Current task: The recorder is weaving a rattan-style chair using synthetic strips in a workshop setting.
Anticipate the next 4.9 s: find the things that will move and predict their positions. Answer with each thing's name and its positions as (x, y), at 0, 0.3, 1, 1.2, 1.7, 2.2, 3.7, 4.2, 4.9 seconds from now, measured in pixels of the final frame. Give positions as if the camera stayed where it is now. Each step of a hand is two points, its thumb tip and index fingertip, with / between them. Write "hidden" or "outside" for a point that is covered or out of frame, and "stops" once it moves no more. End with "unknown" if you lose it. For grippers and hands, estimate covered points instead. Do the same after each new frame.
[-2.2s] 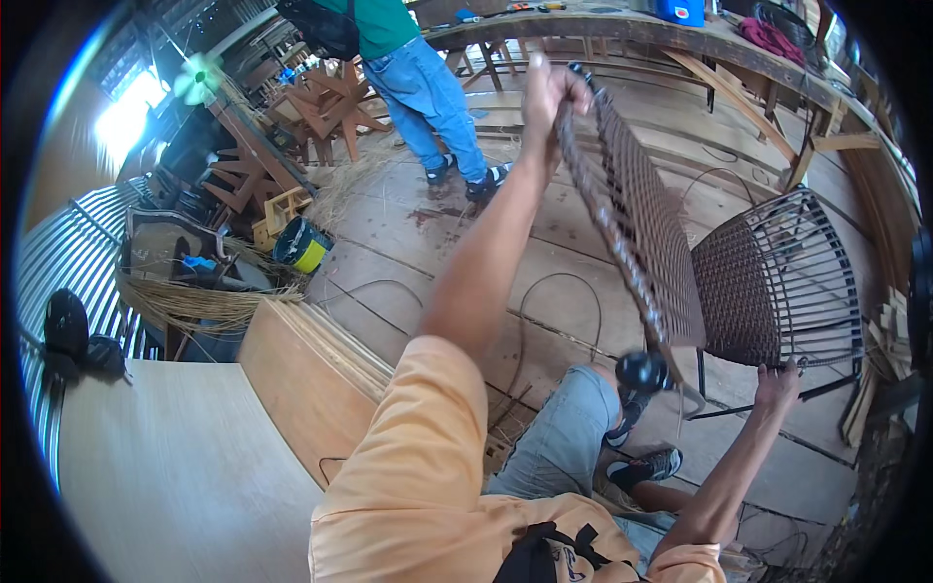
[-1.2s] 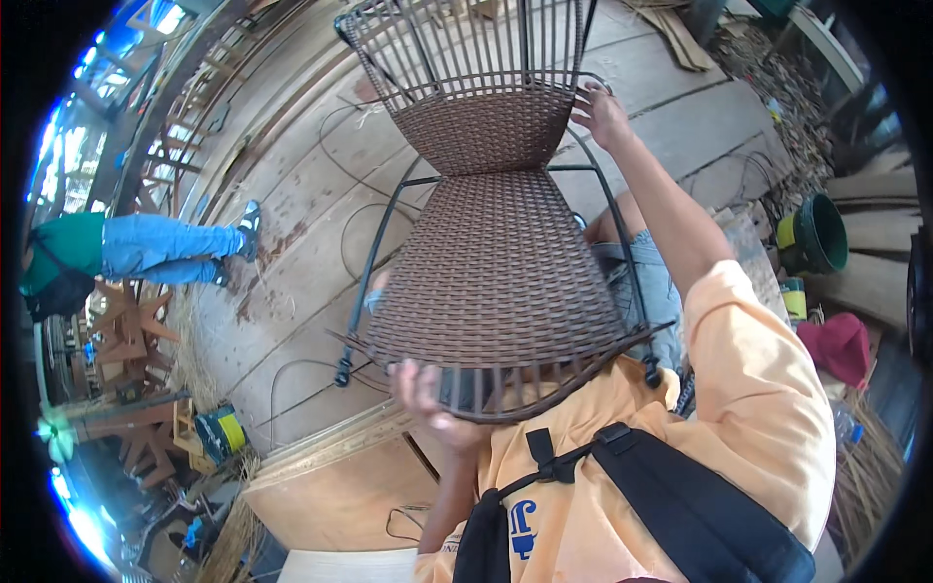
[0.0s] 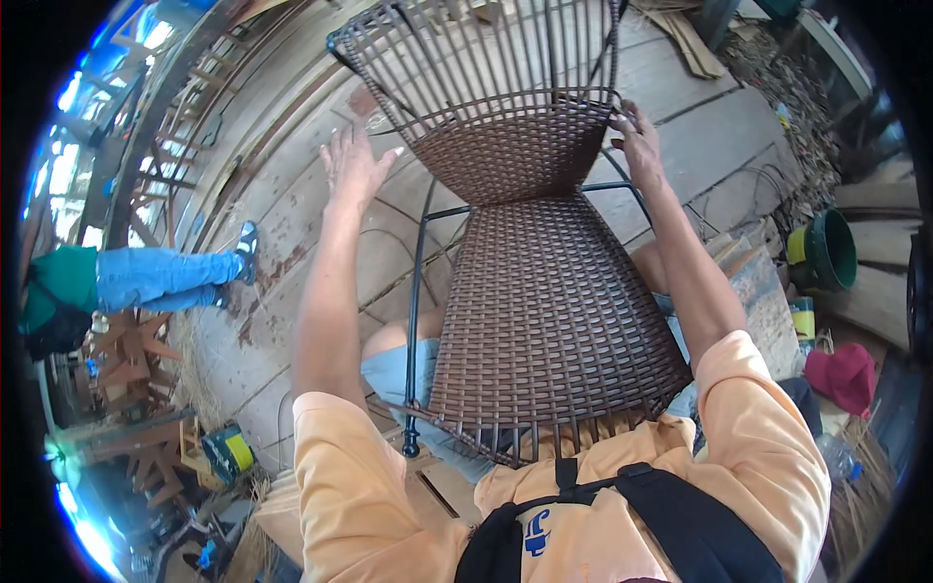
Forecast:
brown woven chair with black metal frame: (528, 204) (527, 203) (536, 196) (538, 194) (537, 196) (548, 188) (529, 204) (537, 199) (538, 189)
long brown synthetic weaving strip: (382, 233) (382, 233) (388, 179) (406, 168) (402, 151) (401, 156) (371, 243) stops
left hand: (387, 145)/(360, 126) (332, 219)/(334, 218) (405, 181)/(400, 194) (406, 174)/(408, 183) (401, 139)/(396, 162) (408, 156)/(395, 177) (557, 79)/(572, 68) (574, 99)/(581, 82) (481, 126)/(492, 102)
right hand: (616, 118)/(623, 102) (609, 116)/(624, 95) (617, 87)/(613, 87) (610, 85)/(598, 84) (613, 85)/(600, 86) (581, 102)/(586, 79) (501, 116)/(496, 105) (508, 120)/(507, 100) (550, 105)/(536, 91)

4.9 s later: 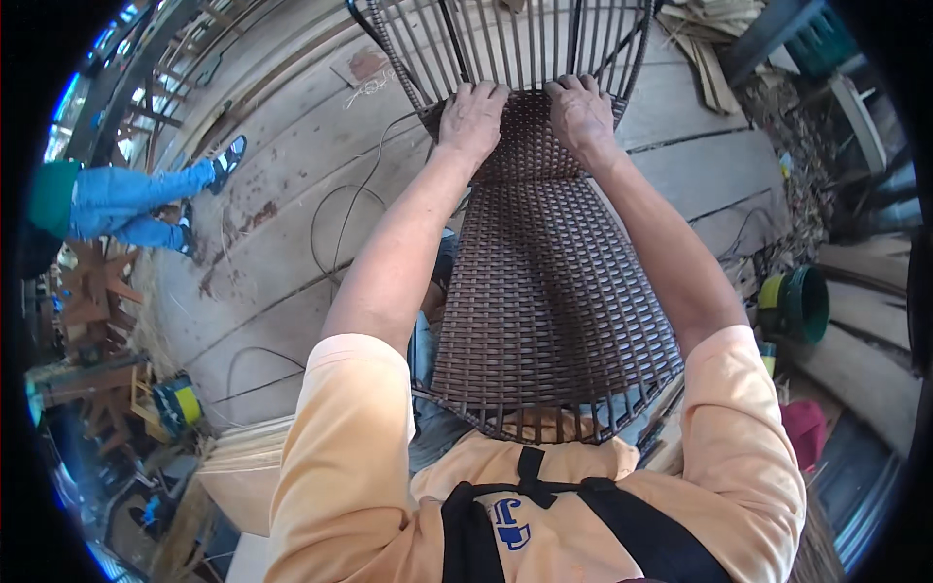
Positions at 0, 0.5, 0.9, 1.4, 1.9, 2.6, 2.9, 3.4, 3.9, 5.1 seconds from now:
brown woven chair with black metal frame: (532, 187) (531, 184) (525, 183) (527, 182) (525, 181) (549, 212) (549, 212) (549, 212) (549, 212) (592, 198)
left hand: (487, 111)/(504, 89) (469, 111)/(474, 86) (463, 130)/(464, 107) (396, 2)/outside (384, 38)/(363, 27) (124, 377)/(125, 268) (176, 389)/(181, 306) (239, 285)/(253, 215) (284, 242)/(299, 200) (470, 262)/(475, 277)
right hand: (563, 105)/(552, 88) (557, 107)/(538, 81) (559, 107)/(538, 83) (550, 111)/(531, 88) (554, 131)/(547, 99) unknown

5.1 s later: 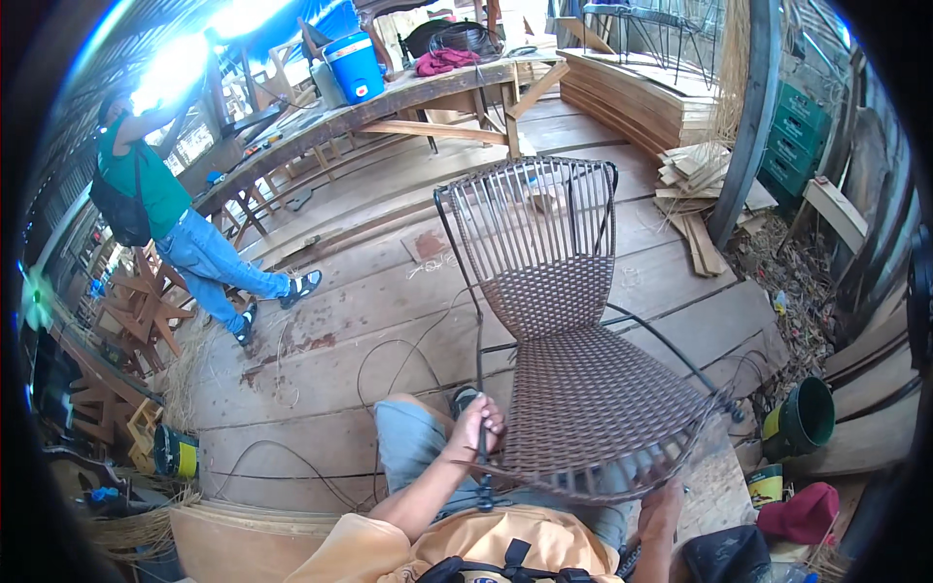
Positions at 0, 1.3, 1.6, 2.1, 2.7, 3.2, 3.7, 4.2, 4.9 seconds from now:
brown woven chair with black metal frame: (558, 334) (617, 271) (605, 246) (575, 218) (558, 215) (553, 224) (555, 215) stops
long brown synthetic weaving strip: (408, 347) (408, 347) (408, 347) (408, 347) (408, 347) (408, 347) (408, 347) (408, 347) (514, 254)
left hand: (485, 393)/(486, 404) (450, 236)/(466, 239) (458, 240)/(468, 242) (455, 243)/(455, 238) (456, 279)/(454, 273) (443, 292)/(441, 287) (493, 256)/(495, 237) (494, 243)/(498, 227) (497, 244)/(501, 226)
right hand: (683, 477)/(666, 459) (714, 406)/(736, 387) (747, 306)/(758, 285) (702, 182)/(701, 159) (679, 112)/(673, 102) (658, 57)/(663, 50) (627, 24)/(632, 29) (580, 277)/(582, 270) (517, 254)/(506, 257)

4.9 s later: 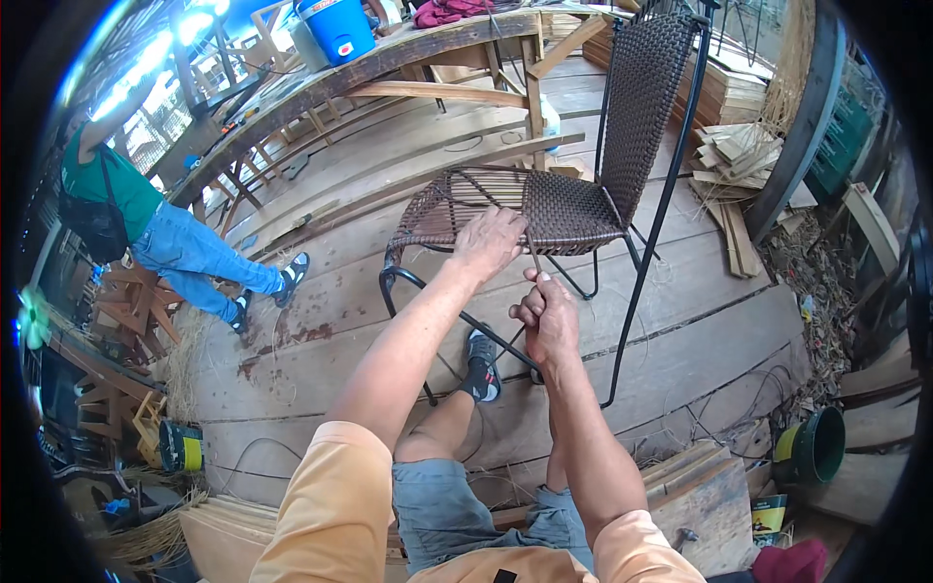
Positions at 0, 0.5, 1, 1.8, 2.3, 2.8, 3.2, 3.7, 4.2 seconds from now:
long brown synthetic weaving strip: (536, 268) (538, 271) (537, 285) (519, 260) (522, 254) (516, 288) (523, 268) (524, 267) (524, 278)
left hand: (515, 250)/(521, 225) (513, 243)/(522, 219) (516, 241)/(526, 214) (522, 255)/(515, 245) (517, 238)/(512, 236) (527, 323)/(530, 320) (513, 302)/(522, 280) (523, 247)/(520, 238) (508, 257)/(504, 243)
right hand: (542, 276)/(527, 276) (549, 284)/(532, 288) (542, 295)/(531, 314) (521, 256)/(514, 274) (518, 244)/(523, 229) (527, 268)/(517, 275) (524, 293)/(527, 299) (526, 278)/(518, 286) (530, 294)/(521, 311)

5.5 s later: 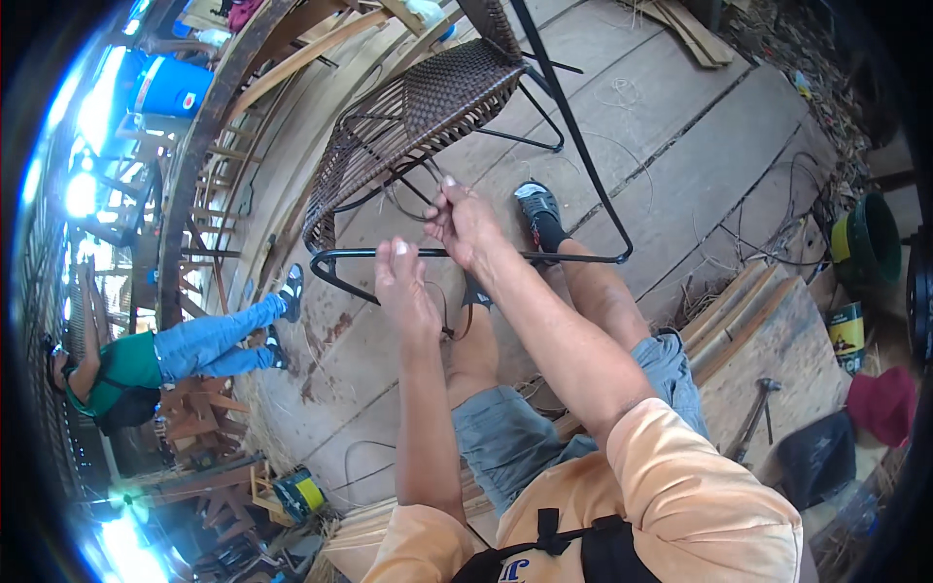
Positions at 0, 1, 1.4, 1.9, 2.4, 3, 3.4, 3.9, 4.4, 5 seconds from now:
long brown synthetic weaving strip: (426, 204) (453, 231) (491, 213) (471, 213) (488, 257) (415, 299) (507, 214) (462, 232) (496, 202) (561, 220)
left hand: (399, 244)/(392, 240) outside (383, 481)/(370, 483) (429, 256)/(410, 255) (434, 356)/(413, 343) (424, 436)/(424, 441) (435, 496)/(427, 495) (497, 270)/(484, 270) (413, 531)/(406, 529) (418, 170)/(405, 147)
right hand: (447, 181)/(441, 193) (473, 239)/(466, 249) (514, 263)/(507, 276) (528, 268)/(518, 282) (520, 270)/(513, 281) (522, 273)/(514, 283) (528, 276)/(519, 286) (528, 280)/(518, 290) (514, 268)/(508, 280) (369, 138)/(396, 132)

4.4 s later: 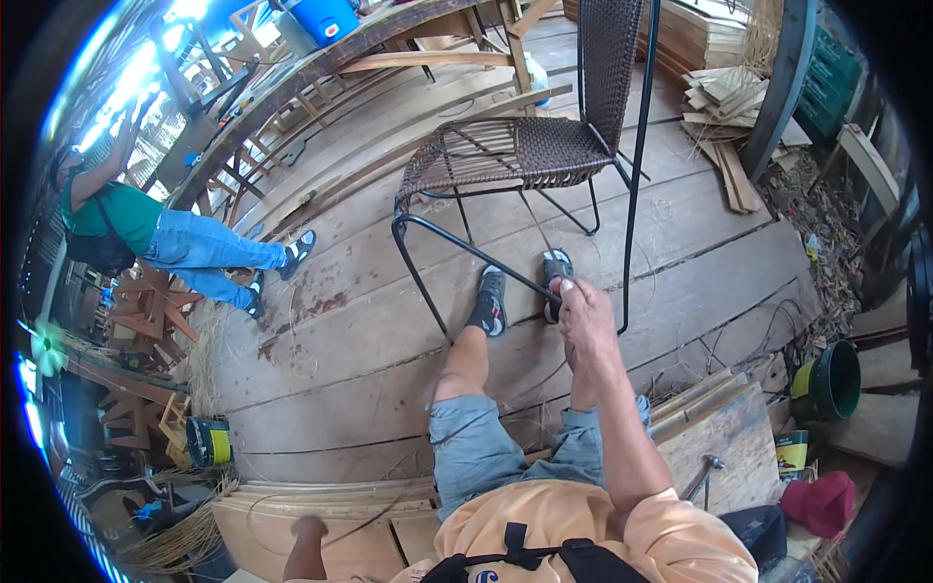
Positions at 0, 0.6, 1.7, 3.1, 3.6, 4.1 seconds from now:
brown woven chair with black metal frame: (583, 143) (583, 143) (583, 143) (606, 214) (601, 212) (608, 215)
long brown synthetic weaving strip: (547, 245) (609, 262) (536, 204) (456, 308) (573, 407) (491, 279)
left hand: (325, 517)/(318, 512) (516, 189)/(516, 168) (516, 160)/(507, 165) (443, 311)/(446, 303) (531, 320)/(538, 305) (505, 254)/(503, 270)
right hand: (565, 282)/(554, 291) (534, 145)/(543, 151) (520, 193)/(511, 197) (528, 306)/(527, 307) (554, 334)/(544, 324) (532, 300)/(530, 306)

